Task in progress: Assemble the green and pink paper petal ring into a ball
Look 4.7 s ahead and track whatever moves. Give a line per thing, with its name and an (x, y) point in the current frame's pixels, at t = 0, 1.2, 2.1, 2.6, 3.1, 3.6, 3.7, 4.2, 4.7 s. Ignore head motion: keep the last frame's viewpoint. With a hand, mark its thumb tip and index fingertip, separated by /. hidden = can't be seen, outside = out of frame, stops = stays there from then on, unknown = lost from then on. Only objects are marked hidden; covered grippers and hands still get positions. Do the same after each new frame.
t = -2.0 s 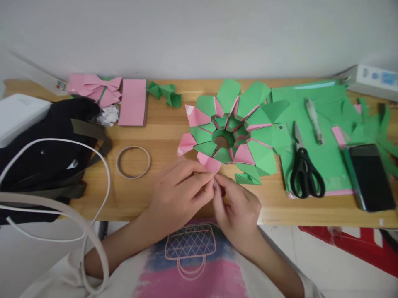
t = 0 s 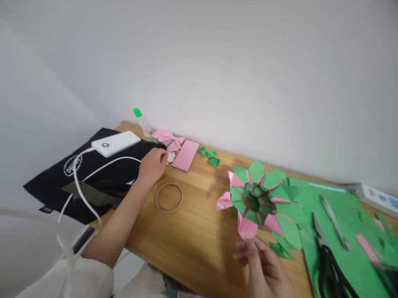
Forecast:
green and pink paper petal ring: (258, 203) (256, 204) (256, 200) (255, 202) (257, 203) (259, 204) (259, 203) (269, 223) (262, 209)
left hand: (166, 155)/(168, 157) (245, 243)/(237, 249) (228, 233)/(225, 225) (222, 222)/(219, 225) (238, 226)/(229, 220) (238, 233)/(229, 234) (235, 234)/(230, 235) (254, 265)/(260, 246) (267, 259)/(264, 233)
right hand: (247, 240)/(245, 238) (245, 237)/(234, 252) (276, 247)/(262, 243) (268, 250)/(265, 260) (267, 246)/(261, 249) (268, 242)/(267, 242) (269, 242)/(269, 241) (289, 265)/(287, 268) (281, 249)/(279, 249)

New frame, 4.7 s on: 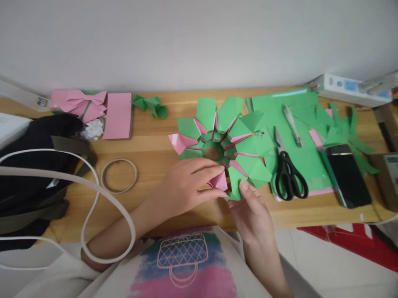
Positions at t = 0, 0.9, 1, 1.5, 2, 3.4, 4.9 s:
left hand: (228, 195)/(223, 171) (219, 188)/(224, 181) (220, 188)/(224, 179) (227, 180)/(230, 179) (229, 181)/(233, 180) (224, 177)/(224, 185) (228, 173)/(223, 183)

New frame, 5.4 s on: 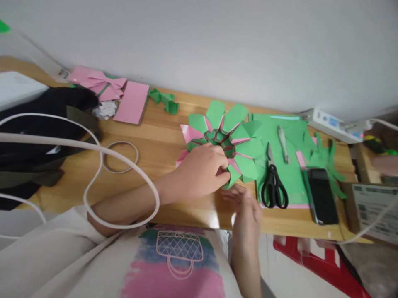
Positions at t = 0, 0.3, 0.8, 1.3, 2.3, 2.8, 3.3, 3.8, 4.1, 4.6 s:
left hand: (223, 171)/(217, 179) (221, 170)/(214, 181) (221, 173)/(212, 182) (222, 170)/(215, 179) (223, 168)/(219, 178) (225, 167)/(217, 178) (200, 176)/(214, 168) (214, 180)/(220, 168) stops
right hand: (242, 188)/(232, 183) (236, 182)/(230, 181) (240, 182)/(234, 185) (238, 178)/(228, 195) (239, 177)/(236, 198) (239, 176)/(239, 201) (237, 177)/(234, 194) (240, 177)/(231, 198) (237, 178)/(228, 194) (237, 181)/(228, 200)

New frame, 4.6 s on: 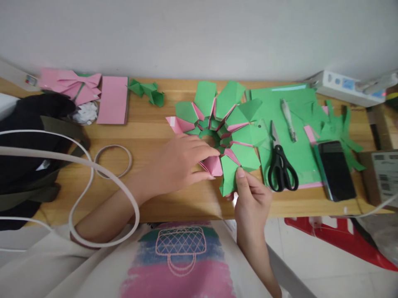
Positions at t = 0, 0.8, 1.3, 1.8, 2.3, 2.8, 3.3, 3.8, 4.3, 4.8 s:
left hand: (214, 170)/(217, 157) (217, 173)/(218, 159) (224, 169)/(221, 162) (223, 167)/(220, 164) (224, 167)/(221, 162) (224, 167)/(222, 162) (224, 167)/(223, 163) (222, 175)/(226, 165) (239, 171)/(240, 174) (232, 178)/(231, 188)
right hand: (238, 170)/(231, 192) (239, 171)/(230, 189) (228, 178)/(253, 160) (234, 179)/(248, 161) (242, 183)/(248, 159) (234, 180)/(247, 159) (244, 176)/(249, 161) (249, 180)/(251, 166) (245, 180)/(249, 170) (241, 182)/(250, 167)

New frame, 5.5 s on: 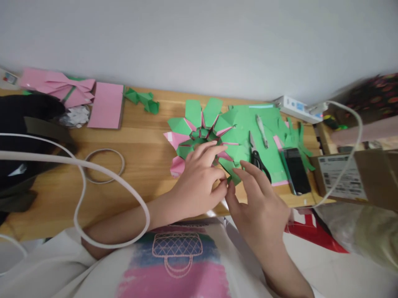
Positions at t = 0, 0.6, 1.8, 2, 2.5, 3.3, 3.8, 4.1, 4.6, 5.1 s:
left hand: (223, 178)/(222, 187) (224, 180)/(224, 189) (224, 182)/(229, 182) (223, 182)/(228, 181) (202, 183)/(210, 165) (210, 172)/(212, 161) (214, 169)/(214, 156) (215, 167)/(215, 156) (217, 166)/(215, 154) (215, 163)/(214, 154)
right hand: (235, 180)/(233, 170) (238, 179)/(235, 167) (239, 180)/(236, 169) (236, 178)/(235, 165) (234, 178)/(233, 167) (229, 175)/(233, 163) (227, 172)/(232, 159) stops

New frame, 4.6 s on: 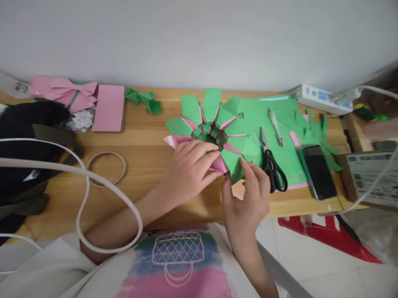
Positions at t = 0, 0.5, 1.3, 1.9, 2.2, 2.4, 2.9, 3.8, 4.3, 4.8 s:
green and pink paper petal ring: (210, 137) (210, 137) (211, 136) (212, 136) (212, 136) (212, 136) (213, 137) (217, 143) (215, 151) (213, 150)
right hand: (232, 175)/(239, 158) (232, 176)/(241, 159) (226, 180)/(238, 163) (241, 170)/(238, 166) (235, 168)/(239, 166) (234, 168)/(239, 166) (234, 169)/(237, 167) (234, 175)/(249, 184) (238, 177)/(249, 186) (237, 179)/(248, 183)

